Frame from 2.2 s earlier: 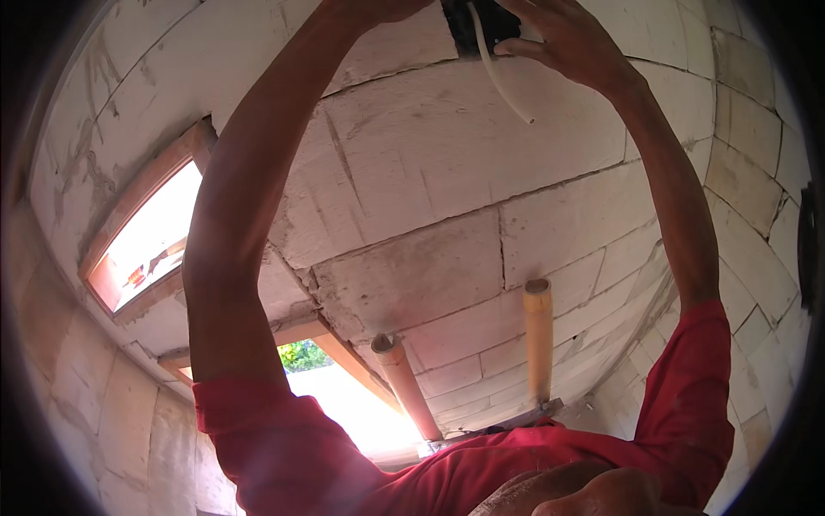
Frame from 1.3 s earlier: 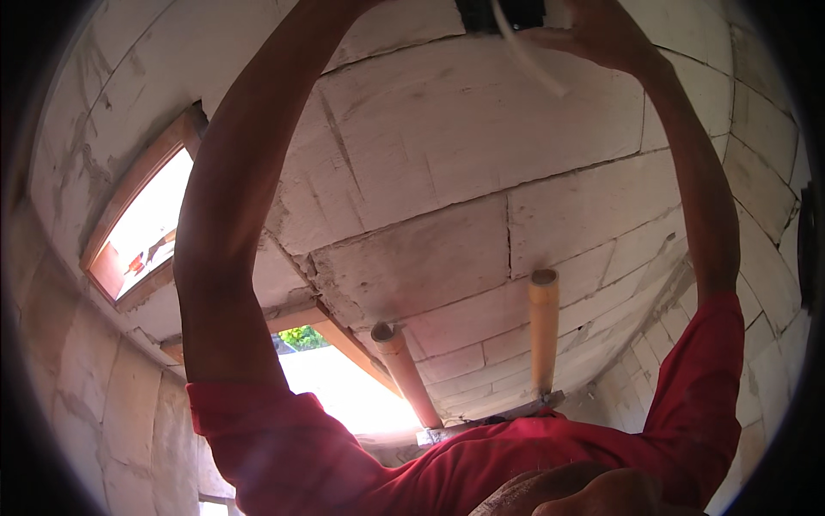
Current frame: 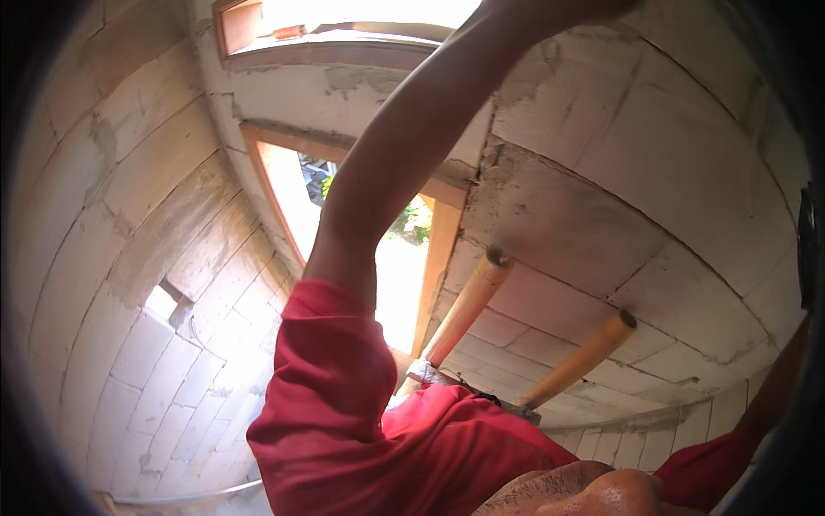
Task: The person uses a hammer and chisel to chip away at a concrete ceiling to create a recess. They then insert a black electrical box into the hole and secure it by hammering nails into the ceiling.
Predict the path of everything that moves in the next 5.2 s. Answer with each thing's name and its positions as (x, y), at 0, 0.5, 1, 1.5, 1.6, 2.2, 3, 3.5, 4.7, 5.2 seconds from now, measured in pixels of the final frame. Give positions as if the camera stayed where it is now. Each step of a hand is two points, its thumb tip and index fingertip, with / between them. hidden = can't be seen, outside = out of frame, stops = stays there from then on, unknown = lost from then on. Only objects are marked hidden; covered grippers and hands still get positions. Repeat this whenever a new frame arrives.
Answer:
black electrical box: hidden (145, 117) (176, 101) (240, 38) (224, 46) (312, 25) stops
claw hammer with wooden handle: (367, 28) (367, 28) (326, 29) (295, 8) (271, 14) (635, 256) (667, 371) (684, 358) (691, 391) (752, 385)
orange-handled chisel: (289, 32) (289, 32) (289, 32) (289, 32) (289, 32) (289, 32) (224, 18) (566, 214) (752, 134) hidden
left hand: outside (179, 49)/(197, 38) (149, 113)/(175, 108) (221, 45)/(213, 48) (226, 47)/(218, 34) (232, 13)/(221, 31) (199, 36)/(209, 39) (553, 192)/(601, 231) (770, 111)/(776, 141) unknown
right hand: (665, 185)/(647, 79) (188, 45)/(228, 48) (320, 44)/(327, 30) (320, 31)/(326, 17) (318, 40)/(326, 26) (658, 285)/(608, 258) (689, 398)/(659, 365) (707, 388)/(683, 341) (709, 410)/(699, 374) (771, 380)/(787, 358)

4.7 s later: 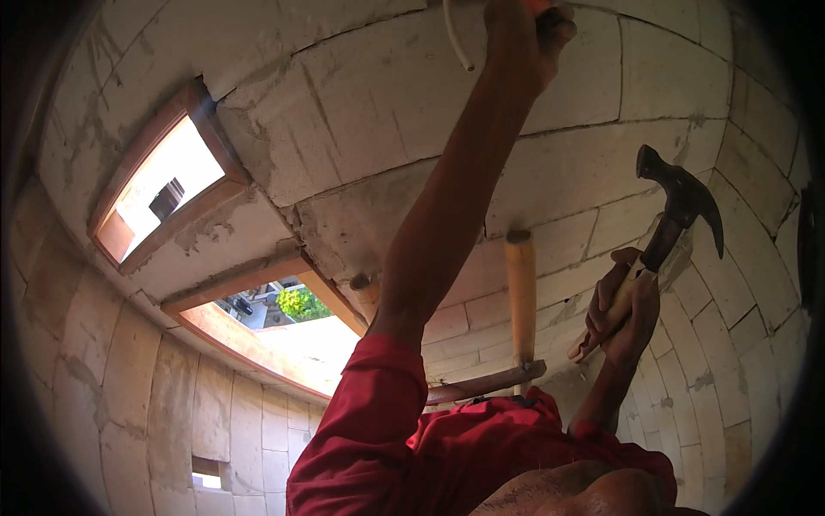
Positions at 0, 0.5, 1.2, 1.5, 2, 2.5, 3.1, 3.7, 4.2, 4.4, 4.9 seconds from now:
claw hammer with wooden handle: (648, 264) (714, 207) (658, 93) (670, 107) (656, 117) (736, 260) (681, 157) (635, 129) (595, 85) (710, 174) (660, 141)
orange-handled chisel: (538, 6) hidden hidden hidden (587, 19) (579, 1) outside (563, 7) outside outside (529, 32)
left hand: outside outside outside outside outside outside outside outside outside outside (525, 8)/(542, 22)
right hand: (654, 273)/(619, 249) (704, 187)/(711, 148) (655, 84)/(635, 80) (675, 97)/(645, 93) (659, 106)/(627, 111) (760, 287)/(757, 231) (646, 99)/(620, 102) (630, 123)/(605, 133) (590, 95)/(588, 99) (657, 122)/(664, 115) (657, 129)/(630, 145)

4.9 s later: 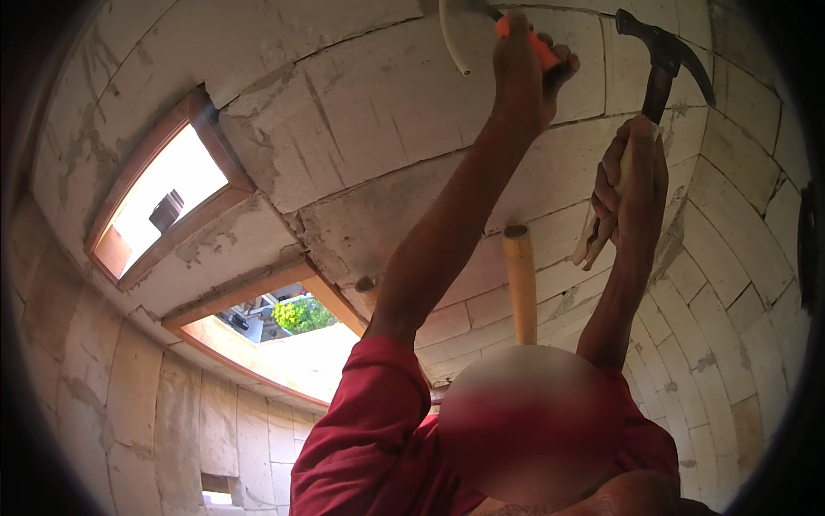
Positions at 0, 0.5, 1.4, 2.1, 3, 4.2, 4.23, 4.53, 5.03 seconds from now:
claw hammer with wooden handle: (644, 129) (640, 148) (618, 163) (617, 169) (668, 220) (590, 181) (593, 180) (613, 198) (634, 182)
orange-handled chisel: (516, 35) (525, 23) (553, 17) (512, 40) (524, 52) (528, 35) (530, 34) (510, 74) (541, 12)
left hand: (512, 13)/(528, 25) outside/(515, 5) outside outside/(505, 16) (503, 19)/(523, 31) (512, 11)/(519, 32) (511, 10)/(518, 31) (526, 73)/(527, 90) outside
right hand: (641, 119)/(616, 136) (634, 140)/(616, 152) (547, 131)/(536, 126) (608, 163)/(594, 177) (675, 207)/(647, 198) (564, 179)/(562, 185) (571, 177)/(568, 185) (596, 183)/(588, 210) (628, 169)/(607, 193)

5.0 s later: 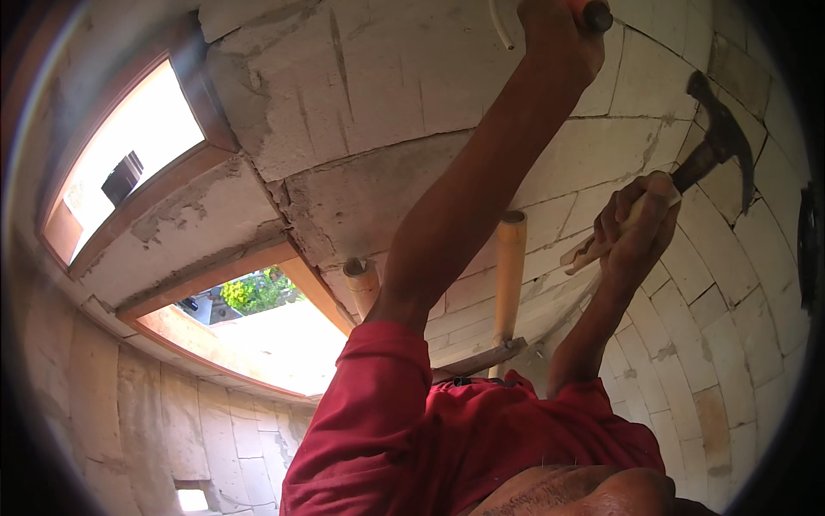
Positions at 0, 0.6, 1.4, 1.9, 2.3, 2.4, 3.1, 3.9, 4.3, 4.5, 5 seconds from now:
claw hammer with wooden handle: (666, 188) (694, 247) (650, 178) (698, 216) (681, 169) (658, 168) (668, 181) (667, 160) (733, 173) (691, 93) (667, 124)
orange-handled chisel: (588, 12) (569, 19) (571, 25) outside outside (579, 1) (539, 9) outside outside outside (526, 23)
left hand: outside outside/(554, 0) outside outside outside outside outside outside outside outside outside/(528, 2)
right hand: (665, 176)/(637, 193) (681, 193)/(657, 178) (644, 166)/(625, 192) (682, 213)/(657, 190) (631, 145)/(621, 135) (611, 125)/(599, 127) (664, 168)/(640, 188) (665, 151)/(639, 168) (721, 123)/(685, 93) (688, 73)/(660, 79) (660, 106)/(637, 141)

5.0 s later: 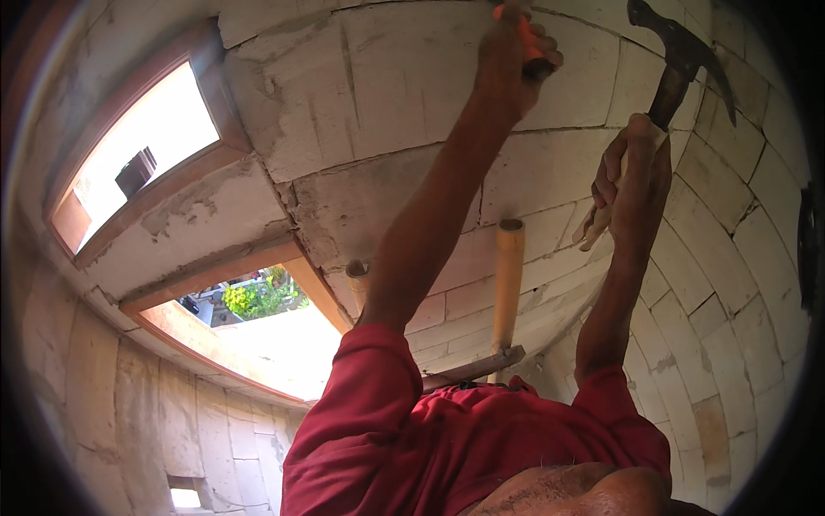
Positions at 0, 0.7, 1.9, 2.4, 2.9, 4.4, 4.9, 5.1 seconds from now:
claw hammer with wooden handle: (651, 129) (696, 266) (635, 161) (552, 118) (600, 160) (611, 164) (586, 165) (660, 199)
orange-handled chisel: (522, 39) outside (512, 26) (510, 6) (509, 62) (527, 46) (542, 29) (518, 28)
left hand: (515, 8)/(524, 18) outside outside/(514, 1) outside (522, 23)/(525, 38) (517, 12)/(532, 29) (521, 5)/(529, 10) outside/(513, 13)
right hand: (643, 112)/(624, 147) (608, 206)/(638, 162) (613, 145)/(609, 155) (536, 116)/(538, 118) (582, 155)/(567, 156) (599, 152)/(587, 163) (568, 160)/(553, 166) (636, 194)/(611, 182)

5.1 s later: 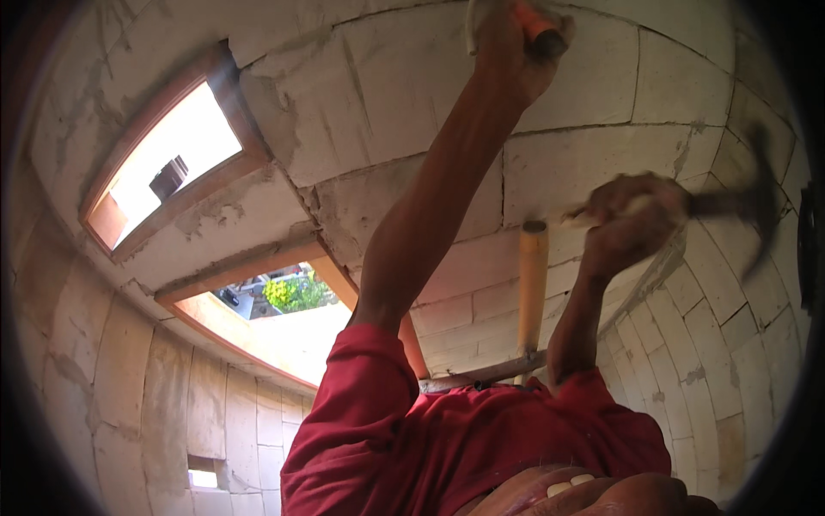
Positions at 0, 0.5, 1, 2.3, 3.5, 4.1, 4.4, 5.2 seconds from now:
claw hammer with wooden handle: (683, 205) (615, 182) (667, 187) (695, 102) (687, 142) (667, 127) (632, 110) (733, 157)
orange-handled chisel: (532, 23) (565, 58) (584, 17) hidden (577, 24) hidden hidden (585, 34)
left hand: outside/(525, 8) (579, 48)/(580, 66) outside outside (569, 3)/(566, 7) (581, 1)/(582, 2) (566, 10)/(563, 9) outside
right hand: (656, 198)/(632, 185) (605, 171)/(595, 189) (662, 174)/(643, 206) (680, 83)/(660, 79) (690, 135)/(668, 155) (662, 121)/(641, 121) (623, 109)/(608, 125) (738, 146)/(706, 169)

